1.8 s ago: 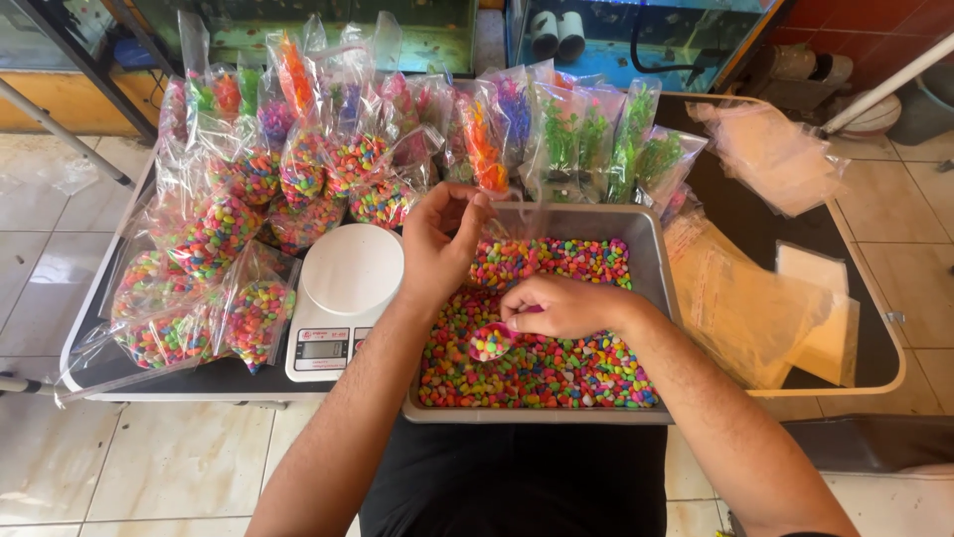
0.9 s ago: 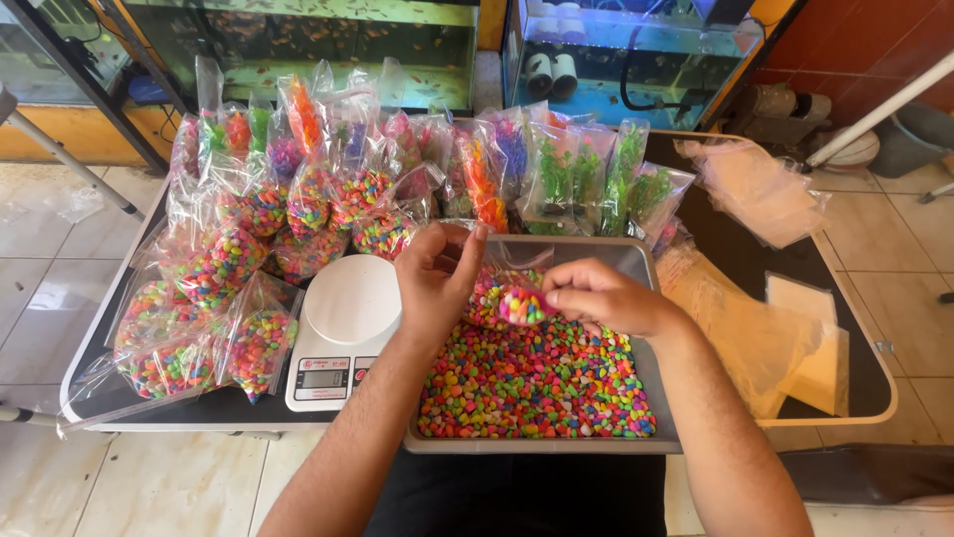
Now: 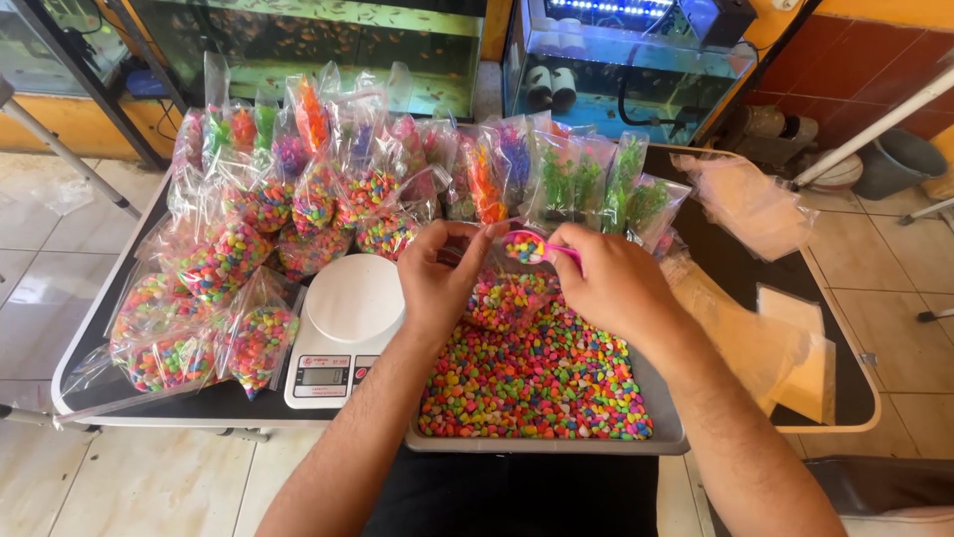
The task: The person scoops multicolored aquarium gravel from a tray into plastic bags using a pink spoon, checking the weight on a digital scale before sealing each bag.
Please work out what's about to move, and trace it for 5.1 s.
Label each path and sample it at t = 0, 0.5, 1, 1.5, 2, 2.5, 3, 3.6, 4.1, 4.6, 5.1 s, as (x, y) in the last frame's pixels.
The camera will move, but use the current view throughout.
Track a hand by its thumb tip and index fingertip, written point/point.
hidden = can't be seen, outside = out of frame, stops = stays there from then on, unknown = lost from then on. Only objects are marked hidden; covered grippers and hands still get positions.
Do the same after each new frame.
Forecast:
pink plastic spoon: (535, 248) (573, 289) (506, 399) (545, 308) (566, 245) (536, 336) (551, 331) stops
clear plastic bag of colorful gravel: (505, 289) (502, 292) (504, 290) (502, 287) (504, 289) (509, 288) (523, 272) (546, 273) (525, 254) stops
left hand: (496, 230)/(480, 240) (491, 228)/(479, 239) (490, 227)/(478, 239) (487, 228)/(475, 240) (485, 226)/(475, 240) (486, 224)/(477, 236) (424, 224)/(464, 204) (552, 323)/(541, 268) (536, 290)/(525, 259) (529, 267)/(521, 243) (542, 286)/(513, 219)
right hand: (558, 265)/(551, 274) (588, 294)/(586, 305) (510, 396)/(509, 411) (575, 308)/(565, 330) (588, 258)/(574, 251) (546, 328)/(559, 295) (554, 251)/(539, 263) (593, 224)/(581, 243) (533, 296)/(530, 230) (544, 279)/(537, 234) (536, 282)/(532, 243)

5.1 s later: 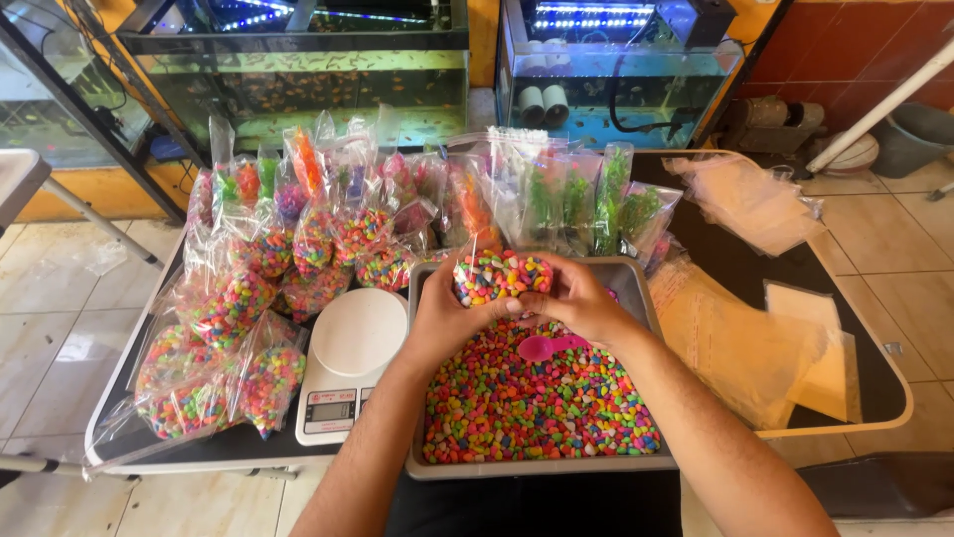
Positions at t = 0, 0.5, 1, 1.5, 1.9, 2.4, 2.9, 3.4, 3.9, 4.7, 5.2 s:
pink plastic spoon: (547, 346) (547, 346) (547, 346) (547, 346) (540, 348) (532, 347) (532, 347) (535, 347) (543, 345) (503, 364) (466, 392)
clear plastic bag of colorful gravel: (502, 270) (508, 273) (522, 300) (450, 288) (327, 302) (346, 311) (342, 319) (342, 319) (344, 308) (477, 287) (514, 304)
left hand: (522, 305)/(491, 242) (525, 308)/(502, 253) (484, 267)/(512, 278) (428, 242)/(469, 257) (272, 272)/(309, 260) (339, 304)/(347, 299) (312, 318)/(260, 251) (329, 312)/(266, 252) (325, 300)/(346, 287) (462, 259)/(466, 312) (500, 297)/(484, 326)
right hand: (520, 301)/(516, 263) (528, 305)/(526, 259) (548, 264)/(540, 261) (575, 257)/(547, 269) (515, 319)/(516, 330) (521, 345)/(521, 345) (523, 347)/(521, 341) (524, 339)/(523, 337) (566, 358)/(558, 343) (520, 367)/(515, 372) (477, 394)/(474, 401)

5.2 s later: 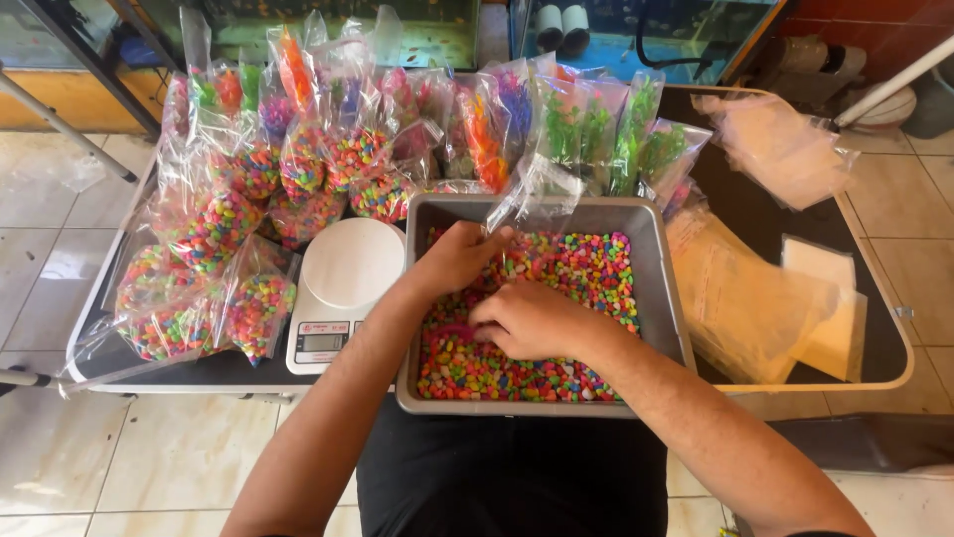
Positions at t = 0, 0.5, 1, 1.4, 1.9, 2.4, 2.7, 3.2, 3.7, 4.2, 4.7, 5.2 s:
pink plastic spoon: (467, 330) (502, 373) (536, 273) (562, 184) (551, 178) (538, 186) (535, 185) (497, 303) (487, 343) (450, 377) (500, 298) (554, 186)
clear plastic bag of colorful gravel: (522, 242) (516, 252) (510, 244) (511, 255) (509, 253) (508, 254) (508, 257) (492, 253) (497, 255) stops
left hand: (508, 233)/(489, 263) (510, 218)/(510, 251) (503, 214)/(495, 191) (490, 212)/(478, 212) (484, 213)/(483, 212) (481, 210)/(480, 211) stops
right hand: (480, 332)/(476, 339) (511, 355)/(524, 372) (558, 260)/(549, 284) (594, 184)/(578, 203) (576, 177)/(565, 183) (564, 191)/(554, 192) (560, 191)/(551, 195) (515, 287)/(508, 291) (500, 335)/(490, 331) (459, 358)/(472, 377) (517, 277)/(509, 298) (573, 192)/(561, 198)

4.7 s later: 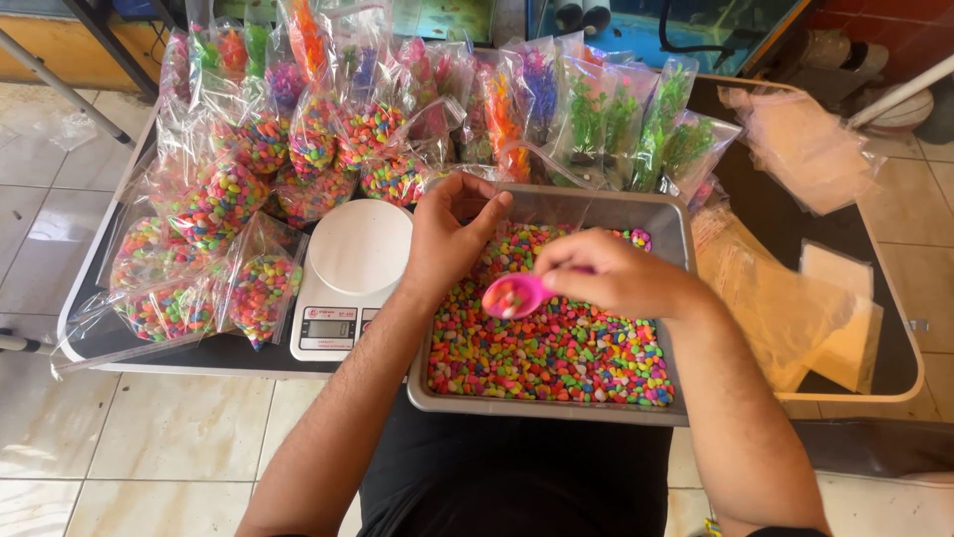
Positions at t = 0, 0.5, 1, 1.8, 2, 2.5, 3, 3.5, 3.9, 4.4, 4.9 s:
pink plastic spoon: (523, 292) (587, 178) (571, 171) (559, 313) stops
clear plastic bag of colorful gravel: (522, 246) (530, 246) (530, 246) (529, 249) (570, 241) (550, 231) (495, 192) (349, 200) (357, 220) (362, 227) (362, 227)
left hand: (506, 196)/(496, 195) (499, 197)/(499, 197) (497, 195)/(500, 193) (513, 208)/(515, 208) (532, 242)/(528, 169) (554, 288)/(551, 222) (520, 246)/(503, 190) (392, 241)/(354, 195) (394, 258)/(359, 204) (374, 238)/(269, 141) (373, 238)/(281, 148)
right hand: (545, 273)/(535, 294) (611, 185)/(597, 192) (600, 181)/(594, 172) (556, 229)/(544, 232) (589, 199)/(553, 219) (613, 183)/(588, 187) (561, 219)/(559, 175) (545, 233)/(540, 215) (551, 229)/(546, 215) stops

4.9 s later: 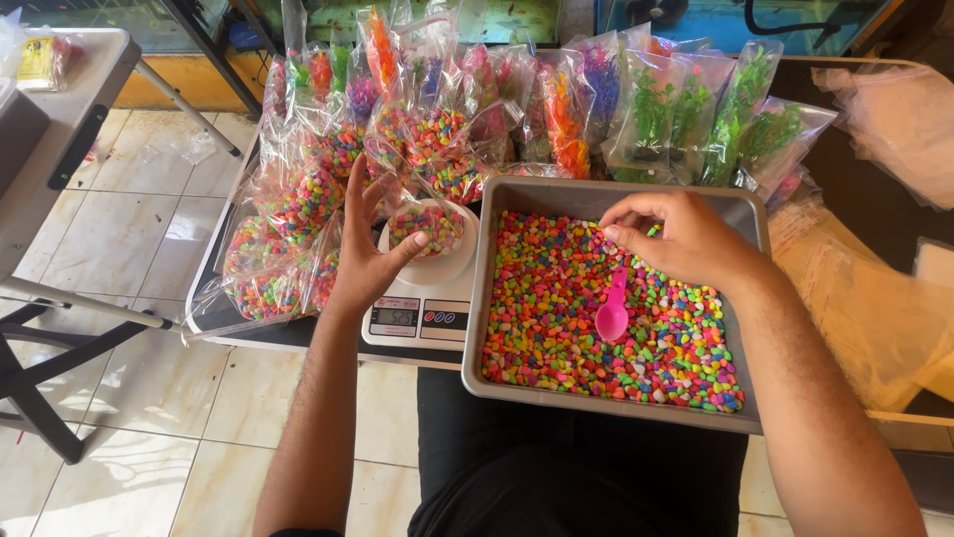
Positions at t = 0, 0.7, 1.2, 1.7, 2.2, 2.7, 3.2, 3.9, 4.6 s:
pink plastic spoon: (613, 312) (612, 326) (691, 128) (730, 157) (646, 207) (680, 178) (627, 240) (588, 242) (657, 198)
clear plastic bag of colorful gravel: (425, 224) (421, 210) (545, 193) (606, 237) (602, 244) (610, 240) (599, 246) (600, 249) (596, 236)
left hand: (434, 235)/(357, 155) (453, 234)/(383, 160) (574, 244)/(544, 166) (609, 285)/(581, 218) (604, 285)/(585, 212) (597, 284)/(581, 214) (600, 290)/(595, 205) (599, 284)/(591, 211) (599, 270)/(577, 199)
right hand: (612, 228)/(601, 219) (626, 311)/(617, 308) (712, 164)/(694, 151) (749, 154)/(746, 152) (668, 211)/(656, 227) (706, 179)/(687, 185) (647, 232)/(640, 240) (620, 235)/(610, 249) (686, 186)/(670, 193)

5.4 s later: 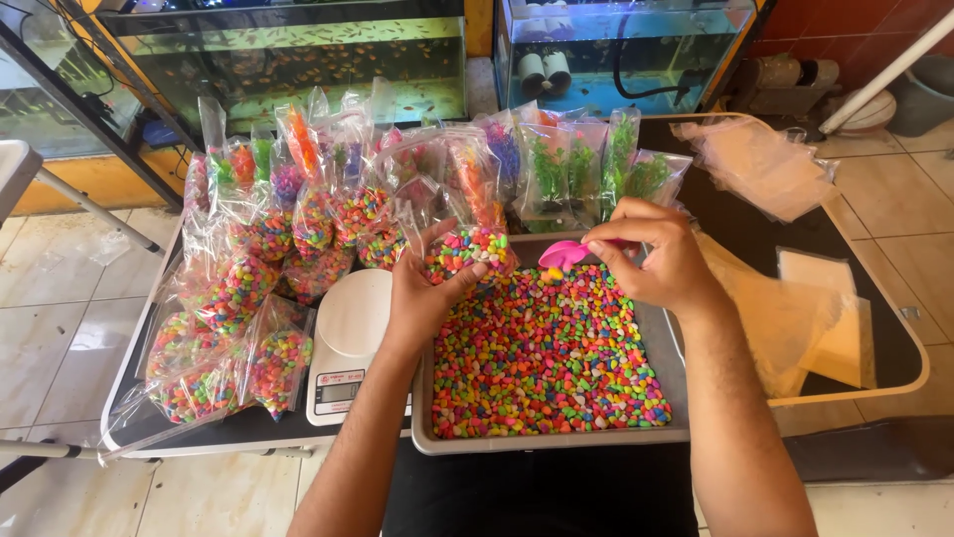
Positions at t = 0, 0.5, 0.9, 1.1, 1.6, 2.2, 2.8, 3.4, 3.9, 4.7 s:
pink plastic spoon: (572, 252) (553, 269) (550, 272) (549, 272) (550, 276) (550, 275) (557, 249) (582, 216) (549, 292) (519, 289)
clear plastic bag of colorful gravel: (468, 245) (376, 249) (349, 285) (356, 294) (359, 300) (359, 300) (352, 277) (521, 286) (517, 291) (519, 297)
left hand: (482, 265)/(446, 217) (407, 272)/(360, 237) (382, 306)/(343, 277) (374, 310)/(344, 272) (347, 315)/(295, 245) (351, 316)/(301, 251) (392, 304)/(338, 250) (524, 321)/(505, 252) (515, 332)/(506, 254) (516, 332)/(507, 255)
right hand: (591, 238)/(580, 243) (569, 260)/(563, 260) (567, 263)/(560, 265) (565, 265)/(555, 264) (566, 267)/(556, 267) (566, 266)/(557, 268) (574, 240)/(565, 242) (601, 218)/(595, 215) (569, 290)/(587, 310) (542, 274)/(539, 293)

